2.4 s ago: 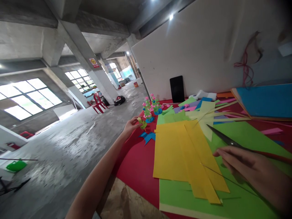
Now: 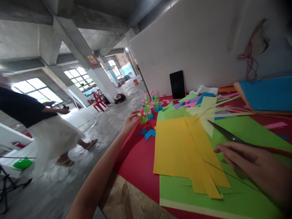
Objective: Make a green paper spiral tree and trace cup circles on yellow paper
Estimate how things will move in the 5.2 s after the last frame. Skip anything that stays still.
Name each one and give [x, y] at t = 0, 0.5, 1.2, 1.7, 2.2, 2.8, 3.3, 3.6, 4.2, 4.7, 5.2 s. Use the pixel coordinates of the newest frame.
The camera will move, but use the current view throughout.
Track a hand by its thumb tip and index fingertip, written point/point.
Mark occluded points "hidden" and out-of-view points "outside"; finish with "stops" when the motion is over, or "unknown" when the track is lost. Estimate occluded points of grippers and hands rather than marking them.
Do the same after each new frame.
green paper spiral tree with star top: [144, 119] [144, 120] [143, 119] [146, 115] [190, 136] [208, 134] [200, 147] [199, 147] [198, 149] [199, 152] [198, 155]
left hand: [142, 117]/[141, 116] [141, 118]/[142, 117] [140, 118]/[141, 118] [142, 114]/[141, 111] [180, 128]/[181, 126] [198, 150]/[196, 140] [213, 169]/[211, 162] [209, 167]/[208, 157] [207, 168]/[203, 164] [209, 171]/[209, 165] [211, 180]/[216, 174]
right hand: [220, 150]/[215, 152] [219, 150]/[215, 152] [219, 147]/[216, 154] [220, 148]/[216, 154] [213, 162]/[209, 170] [221, 163]/[218, 174] [212, 177]/[216, 192] [213, 176]/[226, 198] [211, 177]/[225, 204] [212, 181]/[228, 209] [211, 184]/[219, 210]

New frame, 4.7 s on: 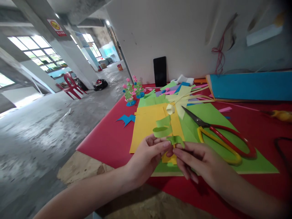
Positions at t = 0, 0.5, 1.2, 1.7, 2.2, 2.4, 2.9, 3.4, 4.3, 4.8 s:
green paper spiral tree with star top: [167, 129] [165, 131] [170, 128] [176, 125] [179, 122] [180, 119] [180, 124] [180, 132] stops
left hand: [172, 142]/[173, 139] [171, 148]/[176, 144] [167, 144]/[172, 139] [164, 140]/[165, 133] [165, 143]/[163, 134] [163, 142]/[161, 135] [164, 141]/[161, 134] [170, 150]/[164, 141] [170, 150]/[170, 141] [168, 148]/[167, 142]
right hand: [173, 150]/[181, 168] [172, 152]/[174, 169] [178, 149]/[175, 163] [183, 146]/[181, 158] [185, 144]/[185, 155] [188, 138]/[188, 153] [184, 142]/[186, 155] [177, 154]/[178, 167] stops

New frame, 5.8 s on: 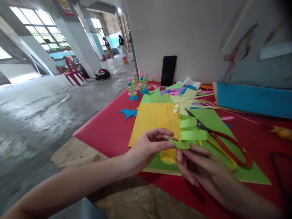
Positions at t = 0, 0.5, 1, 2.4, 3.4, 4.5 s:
green paper spiral tree with star top: [189, 130] [189, 130] [189, 129] [187, 129] [186, 119] [175, 125]
left hand: [176, 145]/[173, 136] [176, 144]/[173, 135] [175, 143]/[174, 133] [175, 143]/[174, 135] [164, 134]/[168, 127] [167, 124]/[164, 114]
right hand: [182, 151]/[180, 162] [182, 150]/[180, 161] [182, 150]/[180, 160] [181, 149]/[178, 159] [184, 140]/[180, 146] [174, 145]/[172, 156]

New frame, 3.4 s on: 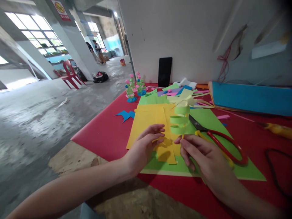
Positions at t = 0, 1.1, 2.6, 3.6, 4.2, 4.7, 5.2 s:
green paper spiral tree with star top: [181, 119] [171, 126] [185, 103] [187, 112] [185, 110] [186, 109] [167, 93]
left hand: [161, 135]/[164, 127] [162, 125]/[159, 115] [186, 98]/[181, 102] [195, 108]/[176, 112] [189, 105]/[173, 106] [192, 106]/[177, 106] [172, 89]/[163, 92]
right hand: [180, 140]/[176, 146] [170, 146]/[169, 157] [187, 129]/[175, 122] [193, 125]/[189, 142] [195, 128]/[200, 150] [196, 128]/[200, 150] [180, 136]/[174, 136]

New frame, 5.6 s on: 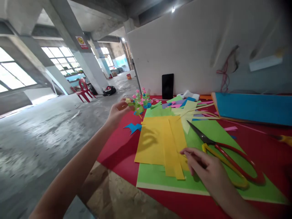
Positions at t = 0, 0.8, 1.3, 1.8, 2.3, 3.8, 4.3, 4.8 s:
green paper spiral tree with star top: [136, 107] [136, 110] [137, 109] [136, 110] [136, 109] [142, 115] [142, 114] [138, 111]
left hand: [135, 107]/[134, 105] [133, 108]/[133, 108] [133, 107]/[133, 107] [132, 108]/[132, 107] [134, 105]/[134, 105] [135, 113]/[133, 115] [138, 116]/[136, 117] [136, 116]/[135, 119]
right hand: [186, 154]/[180, 155] [186, 156]/[181, 155] [185, 155]/[181, 155] [186, 156]/[181, 157] [186, 156]/[181, 157] [185, 155]/[180, 156] [184, 155]/[180, 157] [179, 138]/[181, 143]

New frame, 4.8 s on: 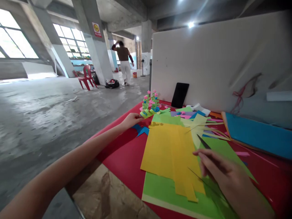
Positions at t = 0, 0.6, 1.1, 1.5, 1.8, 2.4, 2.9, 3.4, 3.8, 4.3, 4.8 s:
green paper spiral tree with star top: [147, 113] [145, 113] [146, 112] [144, 112] [143, 111] [144, 111] [146, 111] [151, 108] stops
right hand: [200, 154]/[197, 159] [153, 110]/[153, 111] [152, 107]/[152, 108] [149, 107]/[148, 107] [147, 107]/[146, 107] [147, 107]/[147, 108] [149, 106]/[149, 107] [154, 104]/[154, 105] [150, 106]/[151, 107] [152, 105]/[153, 106] [152, 105]/[153, 105]

